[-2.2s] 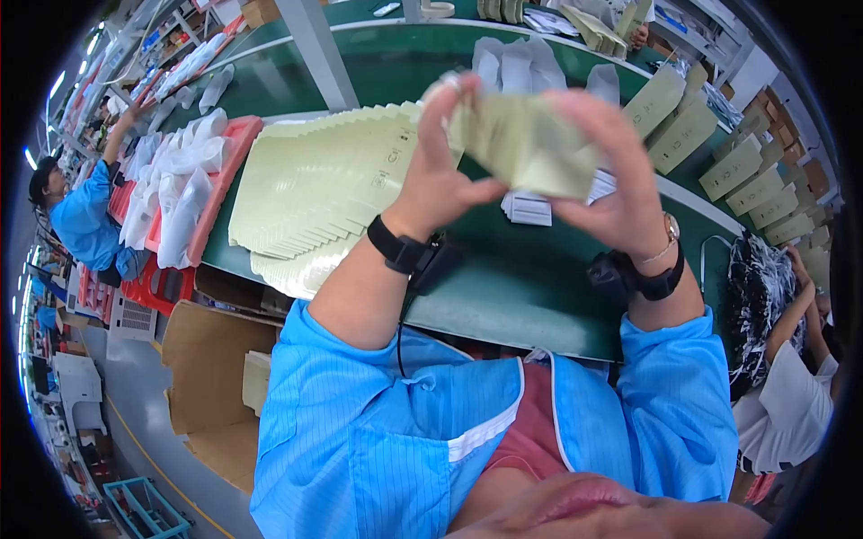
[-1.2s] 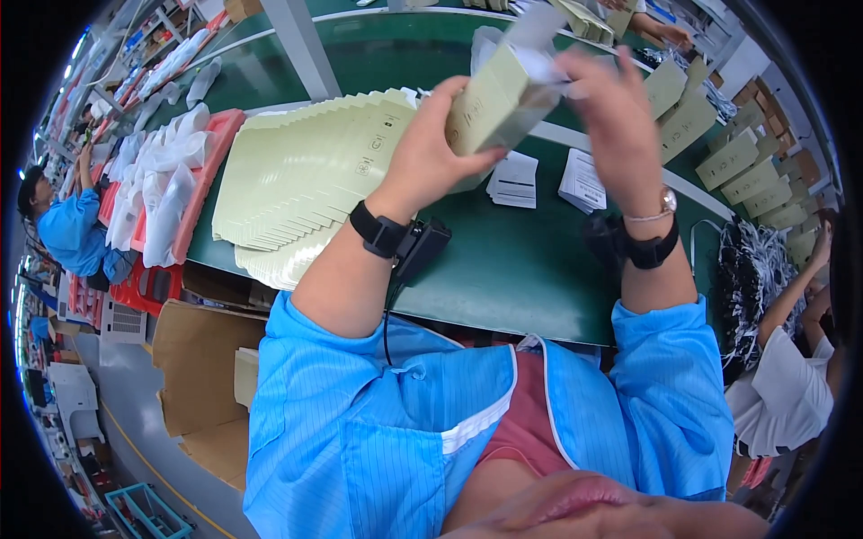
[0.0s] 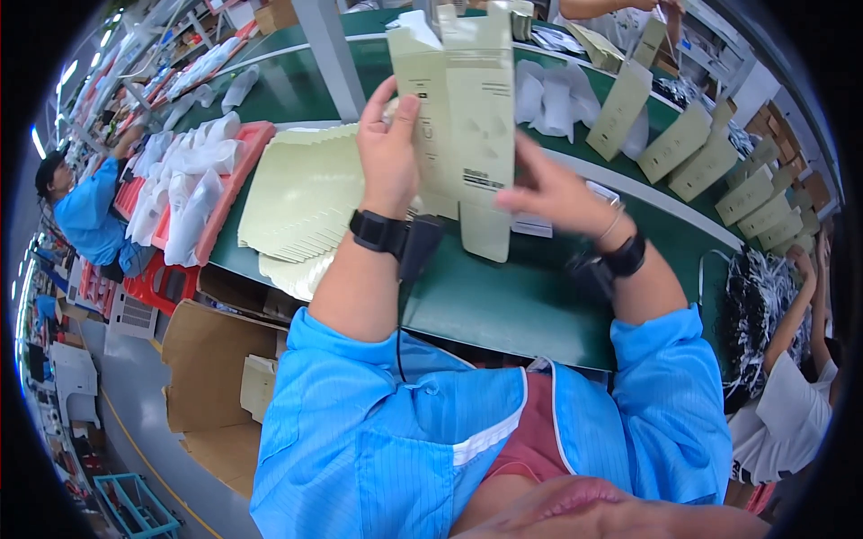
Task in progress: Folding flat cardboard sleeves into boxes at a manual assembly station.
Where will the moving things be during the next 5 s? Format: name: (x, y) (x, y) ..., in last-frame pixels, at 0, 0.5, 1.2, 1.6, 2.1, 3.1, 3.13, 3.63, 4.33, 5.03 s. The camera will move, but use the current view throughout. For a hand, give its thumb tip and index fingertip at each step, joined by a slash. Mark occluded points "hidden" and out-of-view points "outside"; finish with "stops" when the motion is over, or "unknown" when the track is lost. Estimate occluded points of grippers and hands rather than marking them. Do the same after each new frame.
pale green cardboard box: (458, 121) (420, 89) (498, 137) (500, 143) (496, 125) (523, 141) (522, 139) (558, 84) (584, 84) (584, 84)
pale green cardboard box: hidden hidden hidden hidden hidden hidden hidden (446, 162) (421, 95) (512, 154)
left hand: (429, 98)/(401, 76) (496, 163)/(377, 86) (511, 186)/(505, 141) (506, 187)/(508, 146) (491, 133)/(432, 79) (521, 188)/(499, 115) (519, 186)/(494, 111) (451, 182)/(428, 122) (480, 140)/(373, 68) (498, 174)/(498, 119)
right hand: (496, 195)/(486, 140) (495, 172)/(518, 83) (520, 154)/(506, 107) (519, 154)/(512, 110) (533, 167)/(547, 125) (544, 152)/(546, 137) (540, 147)/(543, 133) (576, 78)/(586, 57) (464, 202)/(472, 133) (545, 144)/(518, 79)

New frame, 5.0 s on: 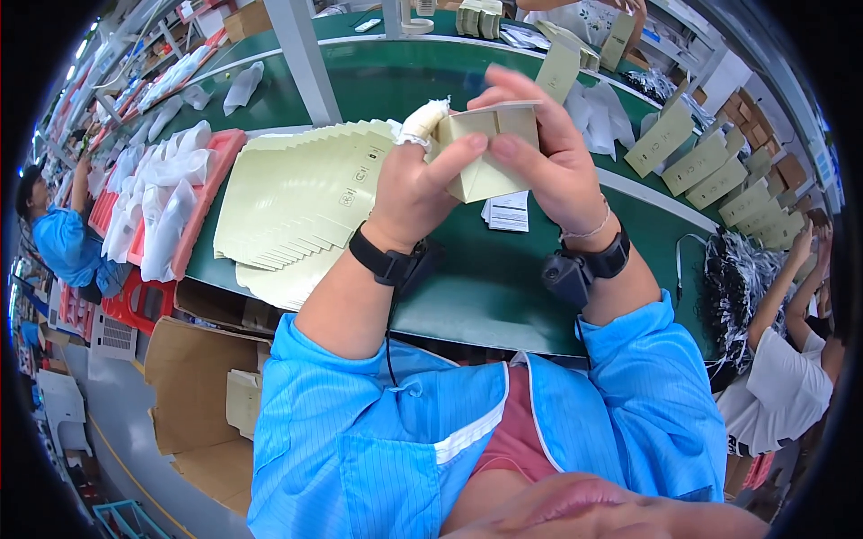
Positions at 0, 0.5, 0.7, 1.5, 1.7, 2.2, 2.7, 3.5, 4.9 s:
pale green cardboard box: (488, 151) (492, 156) (490, 134) (433, 113) (495, 113) (491, 109) (543, 82) (627, 111) (627, 111)
pale green cardboard box: hidden hidden hidden hidden hidden hidden (424, 175) (393, 100) (490, 151)
white printed leaflet: (507, 212) (507, 212) (507, 212) (504, 167) (573, 85) hidden hidden hidden hidden
left hand: (472, 172)/(472, 117) (481, 175)/(477, 127) (473, 158)/(422, 84) (452, 133)/(400, 88) (480, 166)/(444, 98) (483, 172)/(452, 100) (417, 174)/(390, 122) (466, 153)/(362, 70) (490, 181)/(469, 105)
right hand: (525, 139)/(494, 74) (496, 167)/(485, 113) (509, 165)/(509, 104) (524, 178)/(529, 163) (585, 117)/(591, 108) (509, 120)/(513, 89) (554, 76)/(568, 58) (455, 186)/(470, 105) (509, 165)/(497, 107)

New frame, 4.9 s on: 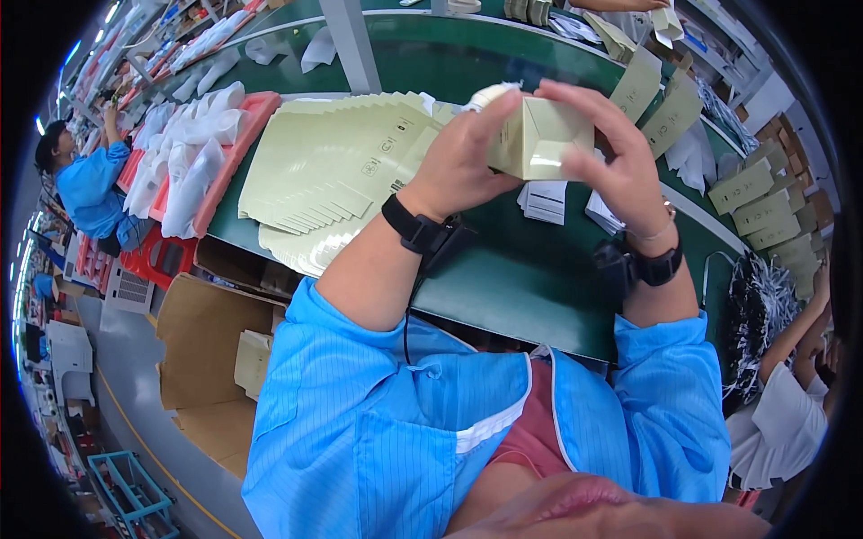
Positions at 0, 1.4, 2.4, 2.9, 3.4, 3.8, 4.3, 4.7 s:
pale green cardboard box: (539, 137) (559, 123) (659, 107) stops
pale green cardboard box: hidden hidden (439, 141) (439, 141) (439, 141) (440, 139) (446, 104) (465, 64)
left hand: (532, 169)/(521, 87) (532, 178)/(522, 98) (448, 159)/(424, 105) (446, 158)/(423, 107) (446, 157)/(423, 106) (443, 157)/(420, 105) (417, 74)/(397, 57) (493, 103)/(417, 38)
right hand: (557, 155)/(550, 93) (577, 137)/(582, 113) (493, 245)/(479, 205) unknown

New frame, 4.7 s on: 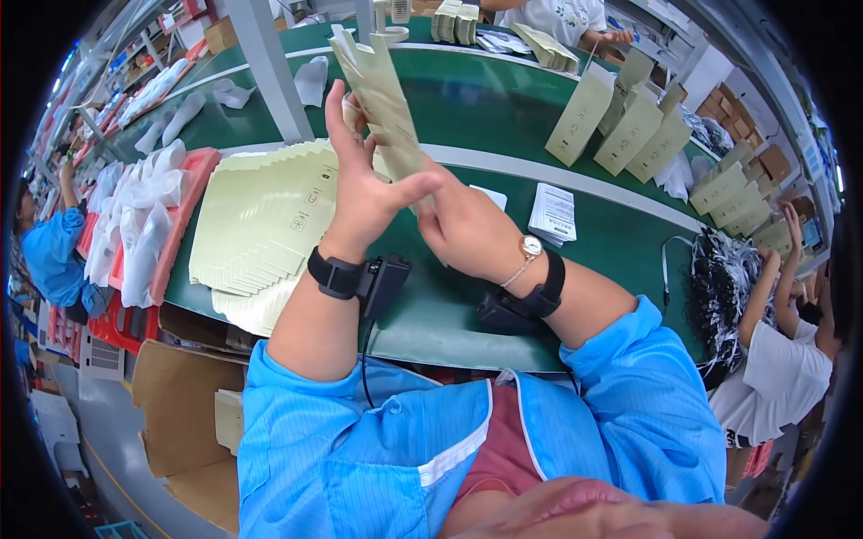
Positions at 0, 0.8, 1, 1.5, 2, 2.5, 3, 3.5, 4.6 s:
pale green cardboard box: (382, 108) (330, 111) (428, 158) (419, 162) (423, 159) (382, 131) (426, 147) (390, 147) (446, 138)
white printed leaflet: (482, 215) (482, 215) (482, 215) (482, 215) (482, 215) (469, 213) (530, 97) (460, 221) (437, 218)
left hand: (417, 143)/(336, 85) (418, 176)/(296, 92) (393, 169)/(368, 117) (432, 181)/(401, 131) (432, 177)/(374, 116) (398, 134)/(351, 104) (426, 163)/(392, 118) (403, 141)/(365, 110) (438, 186)/(413, 117)
right hand: (419, 211)/(417, 152) (408, 207)/(418, 95) (448, 172)/(459, 67) (439, 173)/(419, 110) (445, 188)/(436, 116) (480, 245)/(471, 217) (571, 111)/(572, 105) (462, 232)/(464, 201) (477, 144)/(477, 121)

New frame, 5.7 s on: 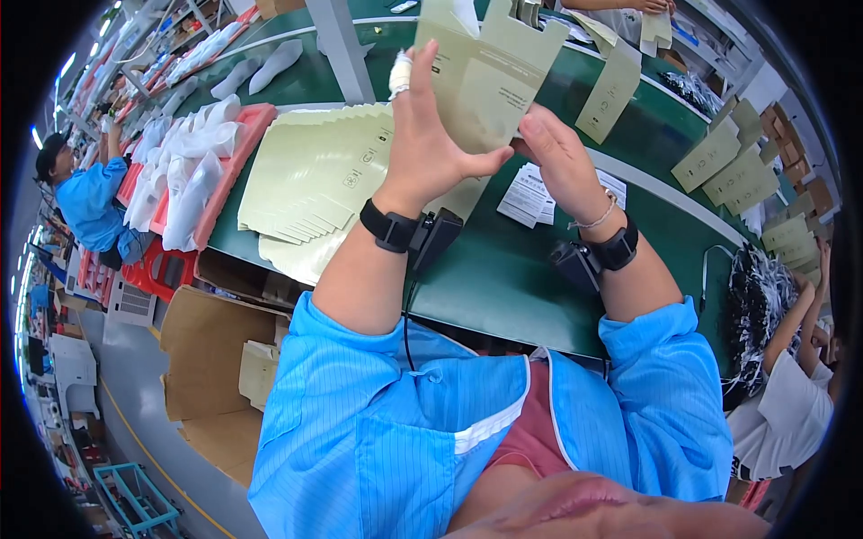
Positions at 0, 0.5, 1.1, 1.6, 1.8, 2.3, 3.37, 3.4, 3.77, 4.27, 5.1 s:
pale green cardboard box: (483, 84) (533, 118) (519, 130) (509, 115) (487, 128) (461, 100) (610, 78) stops
pale green cardboard box: hidden hidden hidden hidden hidden hidden (425, 157) (432, 151) (505, 117) (521, 133) (508, 124)
white printed leaflet: (525, 195) (525, 195) (525, 195) (525, 195) (525, 195) (523, 138) hidden hidden hidden hidden hidden
left hand: (510, 152)/(441, 49) (509, 154)/(530, 124) (507, 160)/(489, 91) (491, 135)/(456, 62) (471, 105)/(430, 71) (470, 109)/(409, 61) (433, 132)/(403, 94) (444, 127)/(414, 87) (496, 148)/(502, 81) (496, 151)/(520, 125) (496, 148)/(461, 69)
right hand: (522, 119)/(499, 94) (559, 107)/(551, 47) (536, 129)/(522, 86) (532, 144)/(531, 80) (519, 179)/(519, 128) (559, 148)/(555, 137) (577, 92)/(597, 60) (561, 106)/(578, 73) (552, 127)/(547, 108) (540, 125)/(543, 64) (528, 150)/(524, 91)

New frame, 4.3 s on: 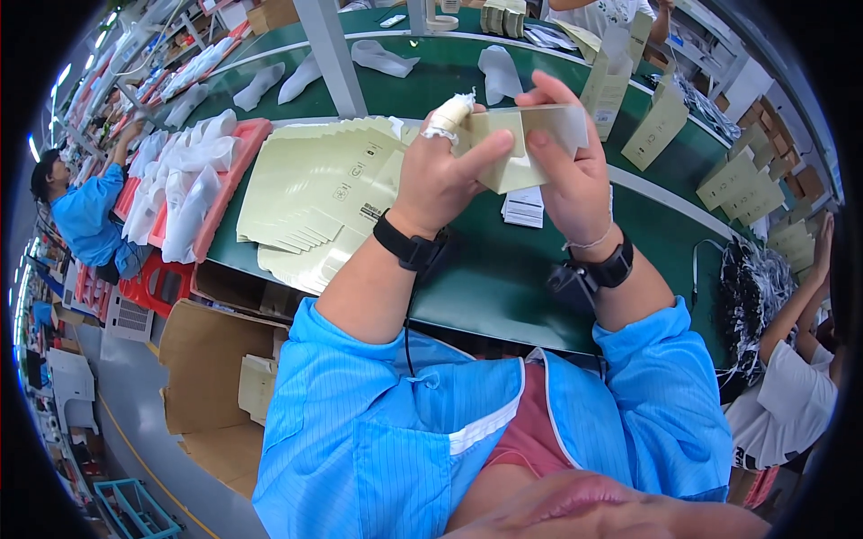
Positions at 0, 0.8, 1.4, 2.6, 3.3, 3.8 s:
pale green cardboard box: (519, 146) (507, 137) (473, 118) (612, 98) (602, 92) (602, 92)
pale green cardboard box: hidden hidden hidden (387, 173) (450, 154) (475, 135)
left hand: (494, 161)/(516, 135) (494, 158)/(459, 84) (473, 128)/(415, 80) (490, 170)/(478, 120) (453, 124)/(436, 96) (511, 176)/(508, 85)
right hand: (535, 134)/(535, 75) (524, 159)/(519, 103) (527, 225)/(524, 206) (617, 99)/(623, 83) (514, 154)/(511, 125) (564, 123)/(560, 99)

